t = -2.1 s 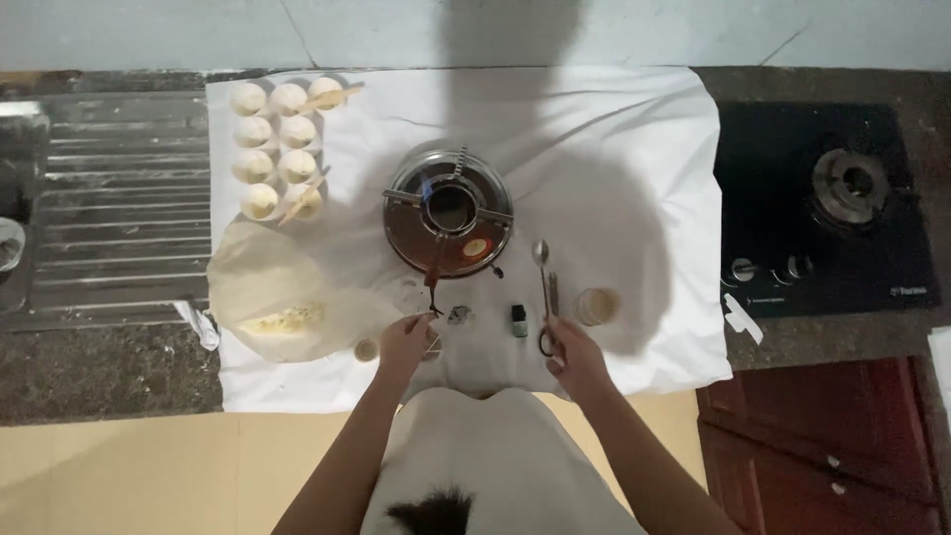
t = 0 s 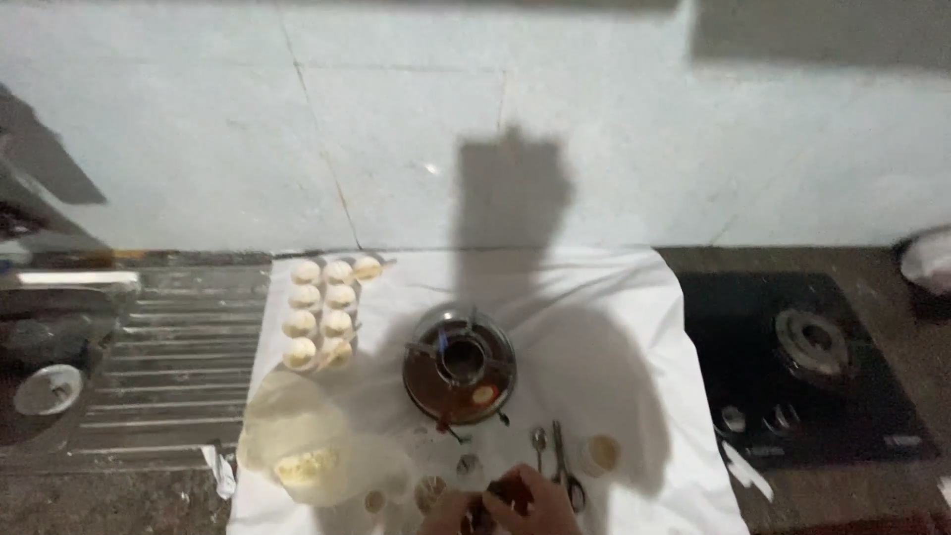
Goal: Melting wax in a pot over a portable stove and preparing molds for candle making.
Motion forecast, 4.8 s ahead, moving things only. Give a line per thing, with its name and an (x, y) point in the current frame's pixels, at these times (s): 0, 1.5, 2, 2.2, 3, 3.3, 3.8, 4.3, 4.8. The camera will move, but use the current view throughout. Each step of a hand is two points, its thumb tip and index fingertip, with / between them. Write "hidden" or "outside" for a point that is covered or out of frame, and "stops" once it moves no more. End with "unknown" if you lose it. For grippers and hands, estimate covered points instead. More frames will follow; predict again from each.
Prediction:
small glass fragrance bottle: (478, 516) (473, 500) (497, 476) (500, 459) (494, 346) (491, 352) (486, 362) (496, 397) (486, 489)
black bottle cap: (496, 492) (517, 471) stops
left hand: (491, 520)/(490, 513) (460, 500)/(465, 500) (498, 483)/(493, 469) (504, 471)/(494, 444) outside outside outside (408, 507)/(410, 497) (495, 490)/(490, 482)
right hand: (486, 493)/(505, 492) (515, 479)/(513, 464) (510, 471)/(494, 481) (513, 453)/(501, 469) (485, 345)/(497, 340) (480, 352)/(485, 344) (476, 364)/(479, 351) (508, 397)/(498, 405) (492, 477)/(491, 497)

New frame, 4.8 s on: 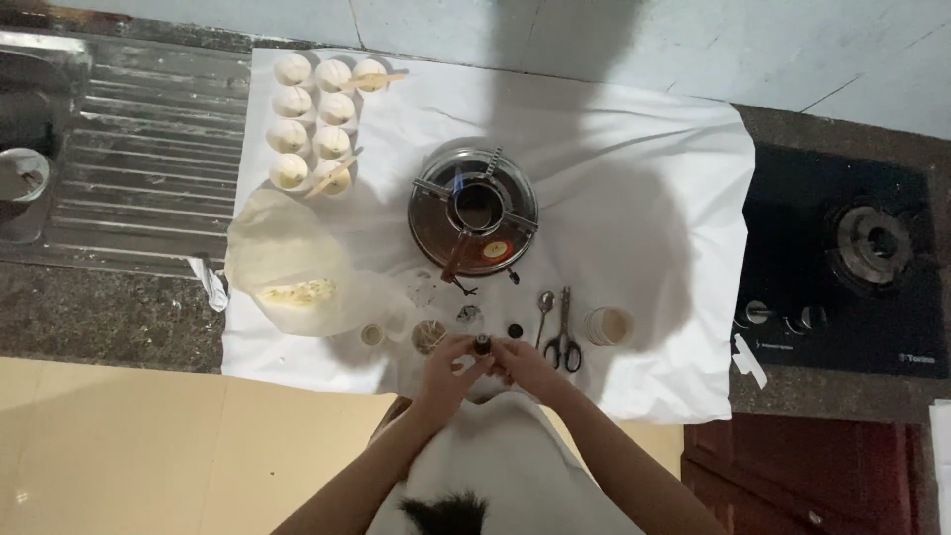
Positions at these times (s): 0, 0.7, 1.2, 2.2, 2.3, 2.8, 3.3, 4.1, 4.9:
small glass fragrance bottle: (481, 348) (463, 349) (449, 397) (455, 395) (457, 393) (470, 396) (478, 396) (524, 330) (522, 326)
black bottle cap: (514, 331) (520, 331) (495, 393) (488, 394) (489, 392) (493, 396) (497, 395) (524, 320) (523, 316)
left hand: (491, 353)/(487, 343) (458, 364)/(461, 341) (450, 406)/(451, 374) (462, 414)/(461, 387) (464, 414)/(462, 388) (477, 412)/(470, 387) (483, 403)/(478, 399) (443, 397)/(452, 390) (414, 379)/(406, 368)
right hand: (489, 337)/(484, 355) (520, 342)/(521, 316) (500, 393)/(503, 378) (504, 388)/(523, 406) (497, 397)/(507, 396) (500, 380)/(514, 406) (501, 374)/(510, 410) (511, 323)/(532, 337) (505, 327)/(531, 312)

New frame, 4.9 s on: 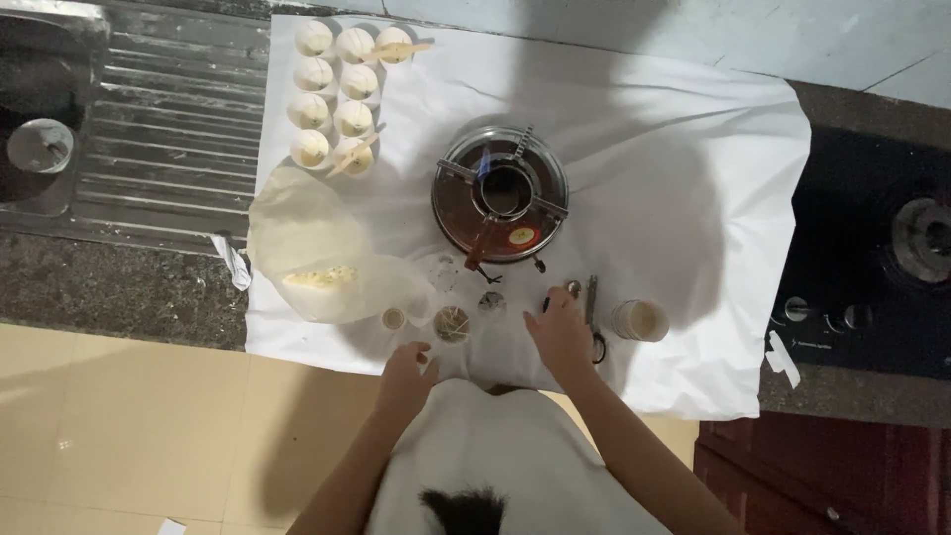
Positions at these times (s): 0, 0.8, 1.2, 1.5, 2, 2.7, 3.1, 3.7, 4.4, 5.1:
white paper cup: (643, 321) (647, 313) (630, 304) (512, 325) (492, 330) (492, 330) (492, 330) (492, 330) (492, 330) hidden
candle wick with metal tab: hidden hidden hidden hidden hidden (465, 327) (466, 339) (477, 348) (540, 354) (628, 318)
roll of glue dots with white backing strip: (392, 318) (392, 318) (392, 318) (392, 318) (392, 318) (392, 318) (392, 318) (392, 318) (383, 329) (479, 415)
left hand: (435, 361)/(426, 349) (432, 366)/(431, 357) (428, 369)/(426, 360) (430, 366)/(428, 359) (461, 346)/(434, 311) (457, 350)/(432, 325) (455, 334)/(457, 329) (464, 342)/(479, 351) (400, 337)/(390, 319) (475, 444)/(514, 374)
right hand: (529, 313)/(557, 298) (623, 327)/(639, 332) (611, 316)/(635, 314) (513, 345)/(521, 351) (477, 334)/(485, 327) (472, 328)/(482, 326) (481, 344)/(485, 343) (474, 348)/(477, 343) (520, 361)/(519, 368) (553, 328)/(555, 328)

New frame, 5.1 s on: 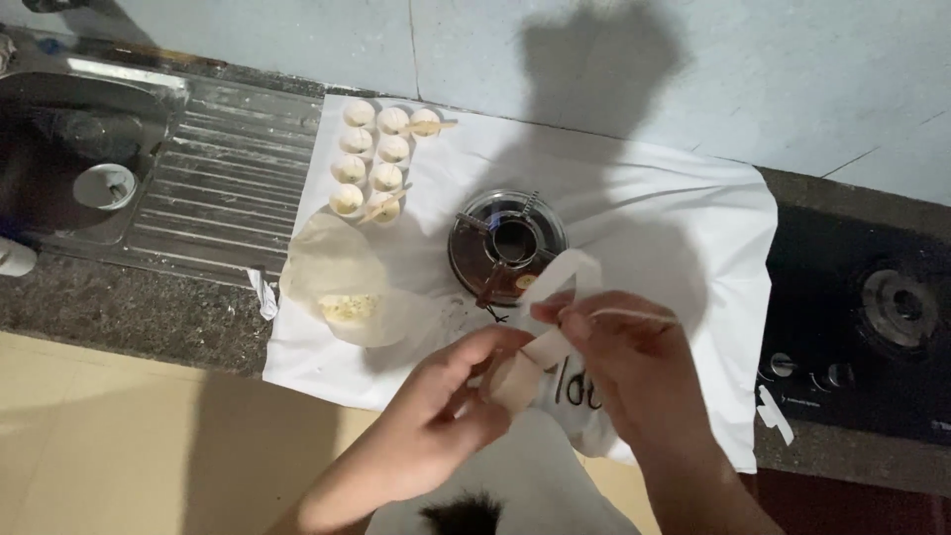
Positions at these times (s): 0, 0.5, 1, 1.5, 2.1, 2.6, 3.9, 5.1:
candle wick with metal tab: (630, 314) (719, 303) (687, 444) (694, 431) (677, 427) (670, 411) (571, 325) (567, 333)
roll of glue dots with white backing strip: (513, 380) (517, 363) (565, 346) (584, 327) (595, 324) (571, 309) (493, 321) (488, 336)
left hand: (505, 413)/(539, 355) (540, 350)/(561, 369) (587, 362)/(584, 363) (601, 363)/(602, 359) (592, 362)/(612, 339) (574, 348)/(595, 337) (524, 309)/(528, 309) (504, 324)/(515, 339)
right hand: (569, 324)/(572, 322) (658, 321)/(656, 314) (633, 393)/(636, 396) (623, 345)/(636, 365) (610, 332)/(621, 357) (601, 340)/(616, 356) (534, 287)/(547, 284) (530, 327)/(525, 331)

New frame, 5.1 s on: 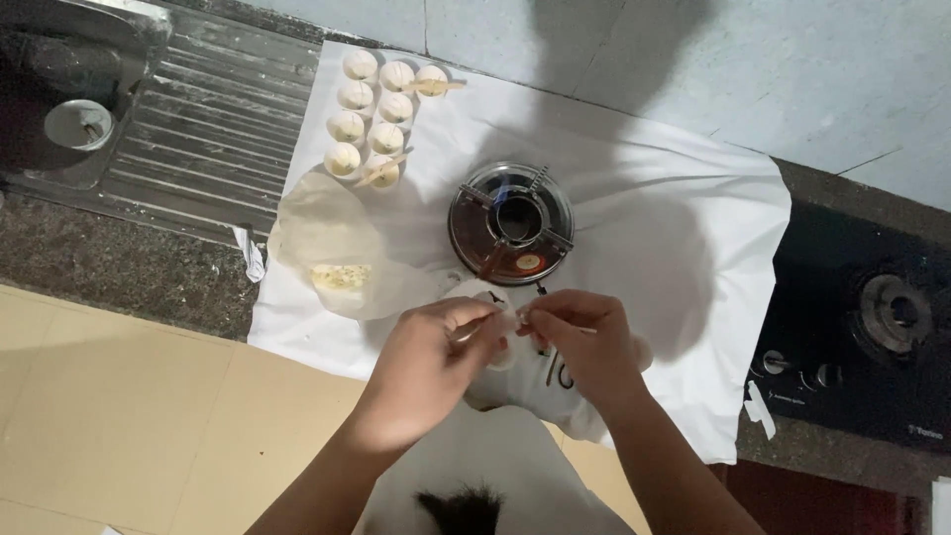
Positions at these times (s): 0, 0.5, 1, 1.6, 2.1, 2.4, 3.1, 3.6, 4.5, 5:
white paper cup: hidden (494, 350) (494, 350) (494, 350) (495, 347) (494, 347) (553, 320) (547, 328) (542, 363) (535, 353)
candle wick with metal tab: (568, 327) (574, 320) (552, 373) (535, 384) (537, 385) (546, 389) (593, 344) (593, 383) (577, 414) (563, 398)
roll of glue dots with white backing strip: (492, 342) (405, 357) (365, 342) (387, 336) stops
left hand: (505, 317)/(515, 333) (403, 373)/(402, 358) (368, 329)/(353, 329) (403, 331)/(374, 331) (498, 375)/(481, 338) (504, 378)/(492, 336) (545, 351)/(543, 311) (503, 321)/(539, 296) (528, 407)/(529, 334) (519, 380)/(529, 318)
right hand: (529, 317)/(523, 321) (551, 307)/(544, 303) (538, 365)/(529, 369) (519, 380)/(518, 382) (520, 377)/(523, 377) (532, 381)/(533, 382) (582, 338)/(579, 333) (572, 364)/(570, 359) (552, 365)/(557, 392) (543, 349)/(547, 384)

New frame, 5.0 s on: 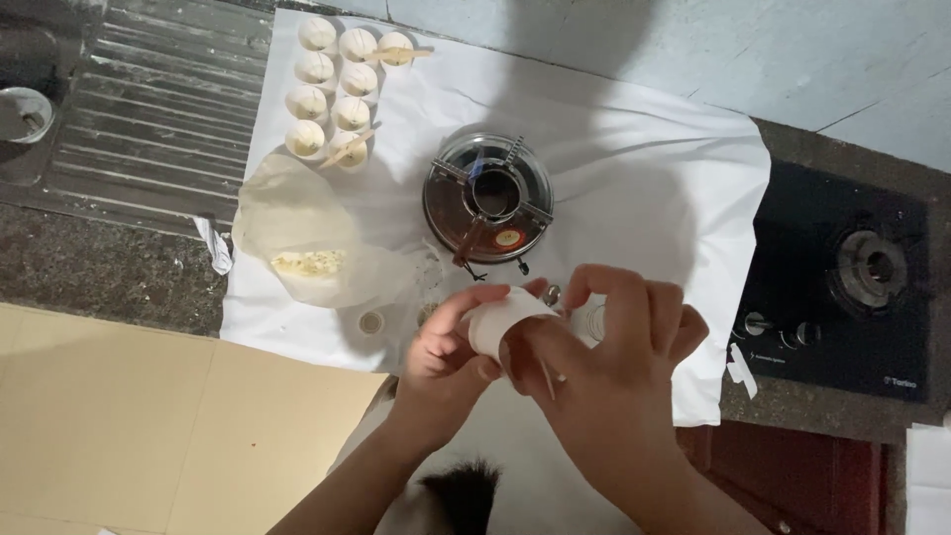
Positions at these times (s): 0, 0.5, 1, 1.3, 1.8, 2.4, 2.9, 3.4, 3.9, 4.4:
white paper cup: (513, 333) (506, 321) (508, 326) (512, 329) (516, 331) (512, 329) (496, 328) (505, 330) (483, 329) (483, 331)
candle wick with metal tab: (547, 376) (517, 350) (515, 330) (519, 327) (522, 331) (533, 344) (504, 330) (502, 330) (484, 329) (483, 331)
left hand: (500, 361)/(508, 296) (474, 316)/(506, 270) (491, 318)/(503, 281) (496, 324)/(507, 283) (499, 322)/(510, 287) (502, 329)/(510, 296) (472, 313)/(489, 298) (440, 336)/(442, 317) (391, 361)/(389, 336) (322, 205)/(315, 200)
right hand: (524, 326)/(530, 363) (499, 362)/(510, 311) (509, 353)/(527, 328) (535, 332)/(532, 330) (529, 338)/(529, 335) (508, 343)/(519, 330) (533, 345)/(542, 303) (525, 333)/(536, 348) (503, 330)/(514, 350) (531, 339)/(532, 352)

